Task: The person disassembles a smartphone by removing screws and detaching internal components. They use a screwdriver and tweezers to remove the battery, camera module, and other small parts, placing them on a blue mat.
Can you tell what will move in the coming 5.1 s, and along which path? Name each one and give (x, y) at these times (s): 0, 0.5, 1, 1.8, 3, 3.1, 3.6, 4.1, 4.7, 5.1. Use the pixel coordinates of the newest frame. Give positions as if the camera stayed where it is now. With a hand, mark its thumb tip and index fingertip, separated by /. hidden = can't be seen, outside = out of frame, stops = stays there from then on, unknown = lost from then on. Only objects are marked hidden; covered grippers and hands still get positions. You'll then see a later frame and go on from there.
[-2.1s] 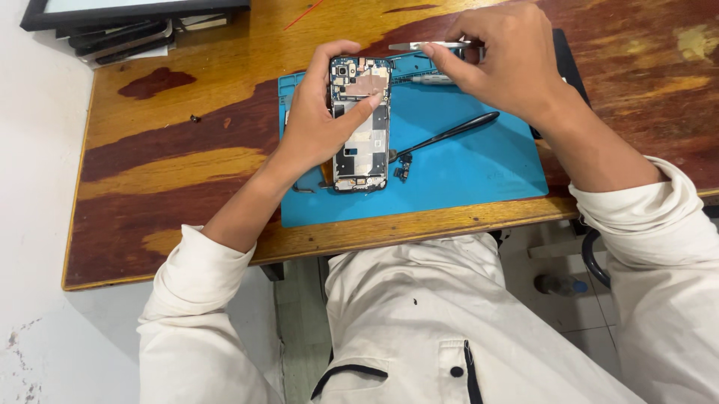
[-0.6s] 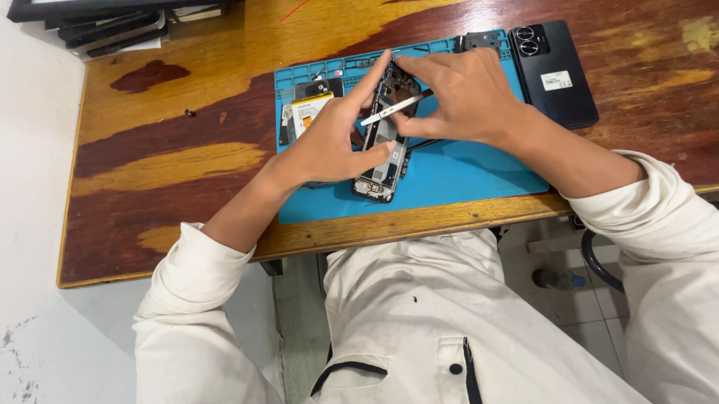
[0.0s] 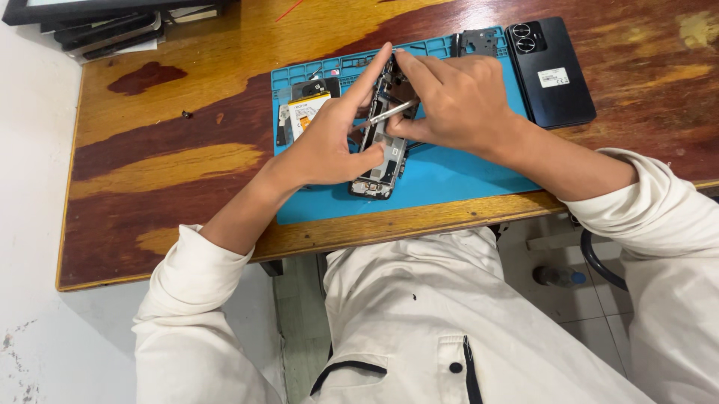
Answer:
smartphone chassis: (383, 131) (382, 130) (356, 96) (360, 105) (362, 121) (362, 126) (364, 148) stops
motherboard with copper shield: (394, 83) (394, 83) (360, 46) (369, 59) (378, 75) (382, 81) (394, 114) stops
flat metal pry tool: (398, 110) (404, 114) (413, 99) (433, 68) (439, 87) (440, 87) (424, 43) (420, 54) (425, 45) (421, 48)
left hand: (380, 146)/(383, 46) (378, 137)/(385, 46) (356, 76)/(329, 8) (366, 75)/(348, 20) (370, 87)/(364, 31) (369, 92)/(368, 37) (381, 121)/(390, 67) (389, 128)/(401, 76) (389, 120)/(394, 64) (388, 124)/(397, 69)
right hand: (394, 123)/(401, 48) (392, 124)/(400, 44) (448, 5)/(453, 14) (408, 75)/(404, 40) (407, 88)/(398, 64) (413, 87)/(401, 68) (442, 22)/(425, 41) (440, 13)/(423, 44) (432, 30)/(421, 49) (442, 6)/(426, 40)

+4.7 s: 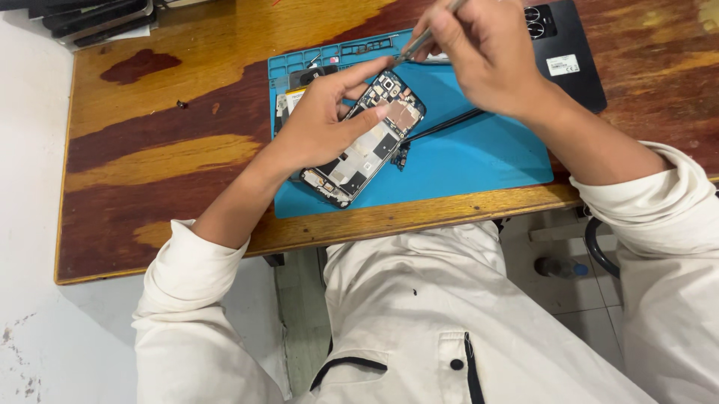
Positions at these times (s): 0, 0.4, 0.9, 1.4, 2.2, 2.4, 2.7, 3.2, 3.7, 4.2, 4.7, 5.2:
smartphone chassis: (363, 139) (366, 141) (354, 100) (356, 99) (362, 95) (363, 95) (371, 98) (376, 101) (378, 101) (379, 102) (380, 102) (383, 107)
motherboard with copper shield: (394, 103) (398, 106) (364, 49) (363, 45) (361, 39) (365, 39) (374, 44) (380, 54) (383, 54) (385, 54) (385, 53) (394, 56)
flat metal pry tool: (428, 31) (424, 34) (451, 15) (461, 27) (448, 42) (420, 12) (424, 16) (427, 19) (433, 17) (432, 22) (431, 43) (430, 65)
left hand: (390, 110)/(396, 52) (390, 115)/(399, 57) (360, 65)/(342, 4) (356, 66)/(339, 5) (359, 69)/(336, 3) (354, 61)/(338, 5) (367, 68)/(349, 6) (378, 82)/(360, 13) (379, 82)/(362, 17) (379, 80)/(363, 13) (381, 86)/(362, 18) (383, 93)/(365, 20)
right hand: (436, 15)/(424, 35) outside/(429, 26) (453, 5)/(436, 11) (423, 25)/(422, 22) (426, 35)/(422, 32) outside/(441, 3) outside/(443, 1) outside/(435, 10) outside/(441, 8) outside/(446, 7) unknown

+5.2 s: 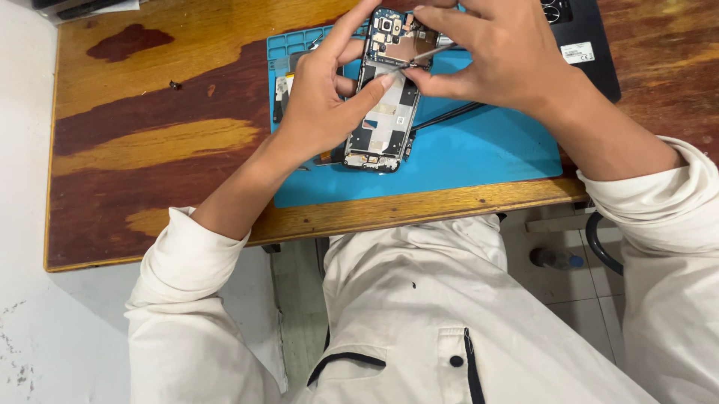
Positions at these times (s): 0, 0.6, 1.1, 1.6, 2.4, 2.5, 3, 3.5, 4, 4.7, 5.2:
smartphone chassis: (388, 93) (383, 88) (273, 37) (294, 27) (303, 30) (305, 28) (316, 30) (316, 32) (282, 27) (354, 77) (370, 107)
motherboard with copper shield: (401, 39) (405, 36) (418, 10) hidden hidden hidden hidden hidden hidden (291, 75) (291, 75)
flat metal pry tool: (438, 49) (459, 79) (481, 44) (449, 66) (414, 90) (413, 83) (403, 122) (388, 142) (379, 89) (444, 57) (443, 59)
black cleaning brush: (452, 113) (452, 113) (452, 113) (452, 113) (414, 111) (455, 104) stops
small charging port board: (409, 146) (409, 146) (409, 146) (409, 146) (409, 146) (409, 146) (395, 134) (369, 120) (322, 135) stops
left hand: (388, 78)/outside (382, 71)/outside outside outside outside outside outside outside outside (320, 34)/outside (304, 37)/(398, 24)
right hand: (425, 70)/(429, 18) (431, 62)/(437, 16) (431, 40)/(461, 15) (314, 93)/(311, 49) (416, 106)/(417, 93) (417, 109)/(414, 93) (417, 135)/(409, 116) (388, 129)/(393, 112) (389, 106)/(386, 78) (438, 95)/(434, 71) (459, 76)/(449, 66)

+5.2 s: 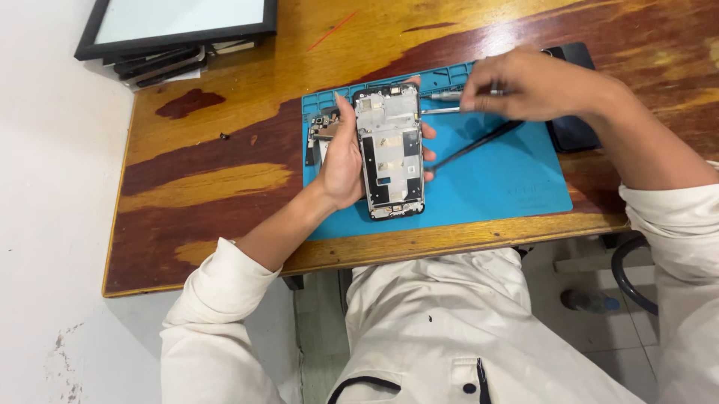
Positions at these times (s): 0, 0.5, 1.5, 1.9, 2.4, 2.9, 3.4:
smartphone chassis: (390, 150) (368, 117) (383, 145) (380, 145) (389, 145) stops
flat metal pry tool: (452, 110) (435, 112) (435, 112) (435, 112) (435, 112) (435, 112) hidden
black cleaning brush: (474, 144) (457, 132) (420, 103) (452, 89) (440, 97) (414, 118) (406, 109)
left hand: (333, 94)/(414, 80) (340, 74)/(348, 80) (335, 89)/(401, 67) (335, 88)/(399, 65) (329, 115)/(410, 73) (327, 128)/(407, 75) (329, 128)/(410, 84)
right hand: (472, 121)/(462, 113) (470, 138)/(467, 125) (438, 110)/(442, 97) (453, 100)/(476, 107) (462, 97)/(488, 111) (440, 122)/(485, 140) (440, 112)/(460, 129)

